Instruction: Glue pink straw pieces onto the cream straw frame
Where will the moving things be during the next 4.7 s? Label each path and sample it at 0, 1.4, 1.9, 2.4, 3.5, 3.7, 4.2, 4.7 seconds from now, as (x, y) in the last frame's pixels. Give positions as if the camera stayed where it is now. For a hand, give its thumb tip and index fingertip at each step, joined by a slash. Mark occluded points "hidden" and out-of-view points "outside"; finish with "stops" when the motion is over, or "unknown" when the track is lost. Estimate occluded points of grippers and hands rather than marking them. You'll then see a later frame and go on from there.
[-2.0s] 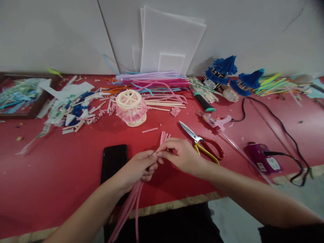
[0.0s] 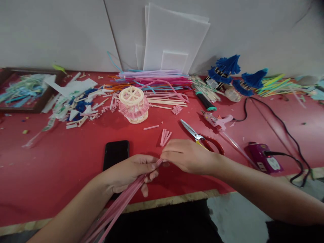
bundle of pink straws: (127, 197) (106, 106) (127, 102) (132, 104) (151, 110) (156, 112) (152, 121) (152, 127)
left hand: (163, 167)/(159, 174) (157, 133)/(156, 129) (165, 128)/(162, 127) (162, 130)/(164, 131) (158, 133)/(159, 126) (158, 136)/(151, 117) (158, 145)/(162, 134) (158, 149)/(162, 137)
right hand: (165, 158)/(161, 161) (162, 130)/(160, 136) (163, 135)/(162, 141) (159, 137)/(160, 148) (159, 153)/(158, 160) (158, 155)/(160, 165) (167, 164)/(165, 162) (210, 153)/(210, 149)

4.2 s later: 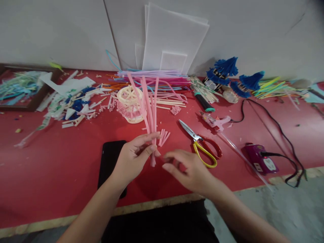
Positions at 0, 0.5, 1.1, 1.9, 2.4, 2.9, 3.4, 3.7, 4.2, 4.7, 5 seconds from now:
bundle of pink straws: (151, 122) (151, 127) (159, 137) (167, 152) (169, 154) (169, 153) (152, 135) (151, 130) (169, 124) (164, 117) (162, 116)
scissors with yellow and red handles: (197, 139) (197, 139) (205, 173) (198, 176) (197, 178) (200, 180) (201, 156) (194, 146) stops
left hand: (156, 146)/(160, 135) (157, 150)/(160, 137) (164, 162)/(170, 147) (168, 176)/(175, 161) (171, 181)/(177, 165) (173, 183)/(178, 165) (159, 157)/(160, 141) (160, 152)/(157, 136) (172, 155)/(176, 139) (167, 147)/(172, 131) (167, 142)/(170, 127)
right hand: (165, 165)/(163, 162) (208, 154)/(207, 150) (202, 185)/(213, 180) (194, 190)/(202, 185) (195, 192)/(209, 188) (202, 184)/(207, 188) (195, 158)/(209, 163) (199, 156)/(203, 155) (170, 153)/(170, 156) (167, 144)/(167, 147) (181, 130)/(182, 132)

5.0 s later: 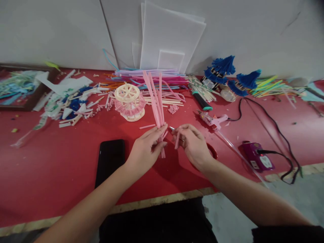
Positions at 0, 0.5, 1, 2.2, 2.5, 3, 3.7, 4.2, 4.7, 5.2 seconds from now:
bundle of pink straws: (159, 115) (157, 114) (172, 136) (148, 129) (149, 129) (139, 130) (142, 126) (143, 126) (156, 133) (159, 134)
left hand: (164, 141)/(168, 126) (165, 135)/(167, 125) (165, 160)/(176, 161) (163, 146)/(159, 145) (166, 147)/(164, 145) (166, 147)/(161, 148) (164, 145)/(163, 143) (160, 144)/(155, 141) (167, 149)/(154, 140) (169, 153)/(157, 143)
right hand: (178, 129)/(179, 131) (177, 130)/(178, 129) (175, 145)/(159, 147) (167, 159)/(162, 155) (168, 156)/(162, 155) (170, 148)/(170, 145) (161, 149)/(162, 158) (168, 146)/(160, 150) (162, 144)/(166, 138) (163, 146)/(163, 140)

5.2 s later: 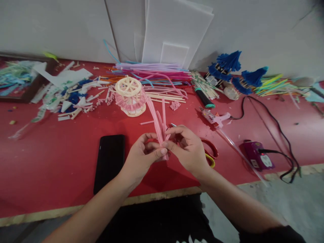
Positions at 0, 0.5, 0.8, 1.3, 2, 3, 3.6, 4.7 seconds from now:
bundle of pink straws: (159, 130) (149, 125) (149, 128) (155, 133) (150, 122) (159, 128) (159, 133) (156, 145)
scissors with yellow and red handles: (193, 141) (193, 141) (193, 141) (193, 141) (193, 141) (193, 141) (192, 140) (202, 165)
left hand: (169, 149)/(157, 139) (166, 146)/(154, 142) (165, 146)/(153, 144) (167, 147)/(156, 148) (168, 141)/(158, 145) (167, 146)/(163, 131) (164, 150)/(164, 135) (160, 157)/(160, 141)
right hand: (163, 142)/(164, 136) (162, 155)/(165, 133) (167, 160)/(160, 153) (163, 159)/(164, 154) (165, 146)/(168, 160) (165, 157)/(168, 169) (200, 146)/(199, 139) (199, 176)/(207, 173)

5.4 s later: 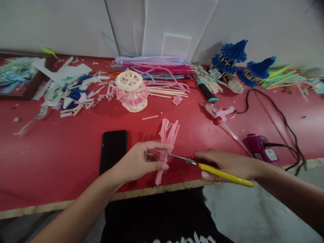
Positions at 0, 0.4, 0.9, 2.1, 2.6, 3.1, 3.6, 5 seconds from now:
bundle of pink straws: (165, 154) (165, 154) (166, 156) (154, 137) (168, 145) (168, 130) (173, 124) (140, 117)
scissors with yellow and red handles: (198, 165) (196, 165) (197, 167) (202, 135) stops
left hand: (169, 168)/(172, 149) (170, 168)/(173, 149) (170, 171)/(174, 150) (159, 151)/(158, 132) (172, 164)/(175, 140) (163, 141)/(161, 128) (163, 131)/(164, 126) (151, 128)/(150, 127)
right hand: (195, 177)/(203, 171) (195, 178)/(205, 174) (190, 178)/(206, 176) (205, 145)/(209, 138) (171, 126)/(164, 138) (174, 114)/(172, 122) (167, 125)/(167, 131) (153, 132)/(158, 133)

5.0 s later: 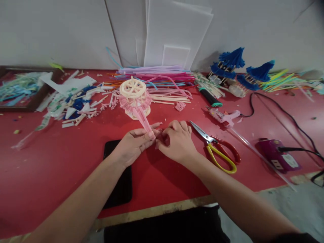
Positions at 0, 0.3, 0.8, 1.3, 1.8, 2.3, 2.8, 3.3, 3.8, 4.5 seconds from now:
bundle of pink straws: (145, 124) (148, 125) (158, 131) (155, 131) (157, 132) (158, 134) (153, 131) (150, 127) stops
short pink straw piece: hidden hidden (168, 131) (165, 139) (161, 136) (164, 137) (170, 137) (189, 123) hidden hidden
short pink straw piece: hidden hidden hidden hidden hidden hidden hidden hidden (166, 135) (169, 160)
left hand: (157, 135)/(156, 134) (158, 138)/(158, 136) (165, 145)/(163, 144) (165, 145)/(161, 146) (167, 150)/(163, 148) (169, 156)/(165, 153) (167, 148)/(164, 148) (163, 140)/(160, 143) (163, 139)/(162, 142) (160, 136)/(161, 138)
right hand: (158, 140)/(163, 140) (162, 137)/(164, 140) (164, 140)/(166, 138) (161, 142)/(165, 142) (159, 146)/(161, 140) (157, 146)/(161, 141) (163, 143)/(167, 141) (188, 117)/(191, 118) (168, 133)/(171, 136) (180, 129)/(174, 128)

